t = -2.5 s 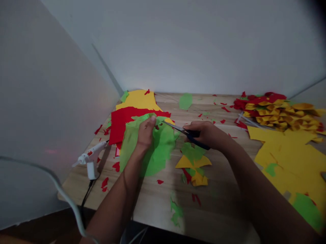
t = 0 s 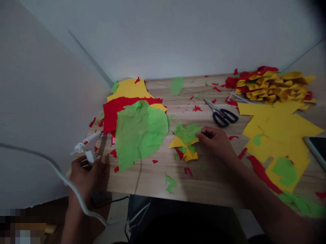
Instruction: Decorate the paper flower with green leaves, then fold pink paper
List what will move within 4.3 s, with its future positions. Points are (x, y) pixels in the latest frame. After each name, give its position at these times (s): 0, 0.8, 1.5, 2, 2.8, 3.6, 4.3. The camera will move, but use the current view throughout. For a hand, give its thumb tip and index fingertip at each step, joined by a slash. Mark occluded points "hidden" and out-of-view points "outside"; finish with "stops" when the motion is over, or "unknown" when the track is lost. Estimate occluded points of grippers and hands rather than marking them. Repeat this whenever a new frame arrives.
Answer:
white hot glue gun: (89, 145) (158, 123) (227, 153) (208, 146) (200, 144) stops
left hand: (103, 156)/(92, 160) (153, 138)/(147, 129) (191, 133)/(191, 127) (184, 127)/(186, 126) stops
right hand: (196, 134)/(202, 140) (166, 150)/(167, 135) (223, 158)/(215, 156) (205, 153)/(207, 163) (199, 152)/(211, 169) stops

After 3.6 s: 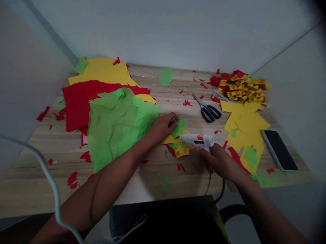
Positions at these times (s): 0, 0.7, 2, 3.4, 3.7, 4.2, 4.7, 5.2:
white hot glue gun: (200, 141) (200, 142) (223, 123) (202, 122) (204, 122) (226, 120) (12, 158) (13, 166)
left hand: (175, 125)/(178, 121) (176, 123)/(177, 120) (186, 128)/(184, 115) (177, 134)/(174, 132) (178, 135)/(173, 133) (186, 121)/(185, 124) (64, 164)/(57, 165) (38, 171)/(37, 173)
right hand: (193, 150)/(207, 164) (195, 151)/(207, 164) (207, 128)/(210, 128) (186, 128)/(192, 126) (190, 126)/(195, 126) (207, 125)/(208, 122) (110, 180)/(103, 146) (177, 119)/(175, 115)

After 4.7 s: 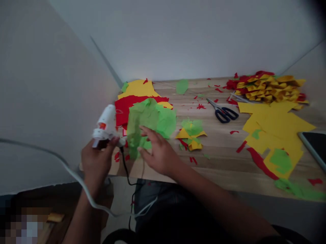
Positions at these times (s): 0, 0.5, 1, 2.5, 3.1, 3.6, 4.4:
dark-handled scissors: (222, 112) (222, 112) (217, 110) (200, 100) (177, 120) (178, 121) (175, 123)
white hot glue gun: (105, 127) (97, 138) stops
left hand: (119, 137)/(114, 139) (104, 145)/(102, 148) (87, 149)/(72, 146) (152, 122)/(151, 120) (148, 122)/(148, 122) (148, 122)/(146, 120) (149, 122)/(144, 121)
right hand: (140, 149)/(137, 128) (190, 119)/(189, 116) (217, 115)/(223, 112) (191, 109)/(193, 101) (183, 125)/(176, 118) (181, 130)/(178, 122) (176, 128)/(173, 123)

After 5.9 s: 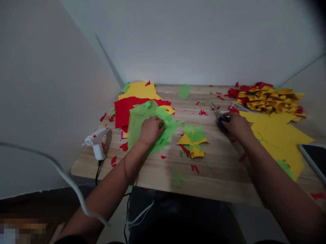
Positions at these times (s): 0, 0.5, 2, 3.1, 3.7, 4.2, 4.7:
dark-handled scissors: (221, 118) (216, 120) hidden (179, 166) (177, 166) (177, 162) (177, 154)
large green paper sheet: (149, 125) (152, 129) (154, 130) (152, 136) (151, 139) (150, 137) (145, 131)
left hand: (164, 126)/(163, 124) (135, 116)/(136, 113) (155, 131)/(151, 122) (156, 136)/(147, 118) (157, 144)/(154, 119) (156, 143)/(155, 117) (142, 135)/(139, 117)

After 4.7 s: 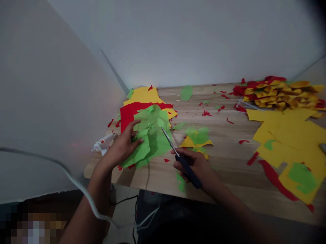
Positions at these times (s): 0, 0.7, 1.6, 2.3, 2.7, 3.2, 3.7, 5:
dark-handled scissors: (180, 158) (192, 164) (226, 121) (230, 123) stops
white hot glue gun: (102, 144) (102, 144) (102, 144) (105, 141) (224, 115) (222, 139) (216, 140) (215, 142)
small green paper piece: hidden (169, 134) (140, 152) (48, 184) (175, 129) (194, 130) stops
left hand: (145, 139)/(142, 123) (176, 137)/(170, 135) (138, 153)/(136, 149) (63, 189)/(44, 185) (164, 139)/(171, 132) (188, 140)/(190, 131) stops
right hand: (170, 167)/(168, 154) (188, 169)/(178, 164) (218, 124)/(218, 120) (103, 154)/(110, 143) (219, 124)/(217, 125) (217, 148)/(227, 156) (215, 149)/(220, 154) (214, 150)/(225, 159)

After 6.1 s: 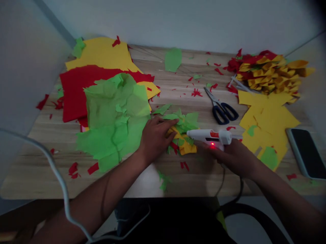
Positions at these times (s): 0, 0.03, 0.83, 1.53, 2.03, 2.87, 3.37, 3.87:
white hot glue gun: (211, 138) (210, 138) (237, 122) (239, 123) (238, 123) (117, 135) hidden hidden
small green paper piece: (181, 121) (181, 121) (179, 123) (177, 122) (176, 122) (175, 125) stops
left hand: (174, 132)/(177, 120) (174, 132)/(177, 120) (175, 131)/(175, 131) (176, 136)/(180, 136) (176, 139)/(183, 134) (63, 146)/(66, 163) unknown
right hand: (204, 144)/(206, 151) (204, 144)/(205, 150) (222, 125)/(217, 129) (226, 126)/(219, 131) (226, 126)/(220, 132) (89, 172)/(96, 146) unknown

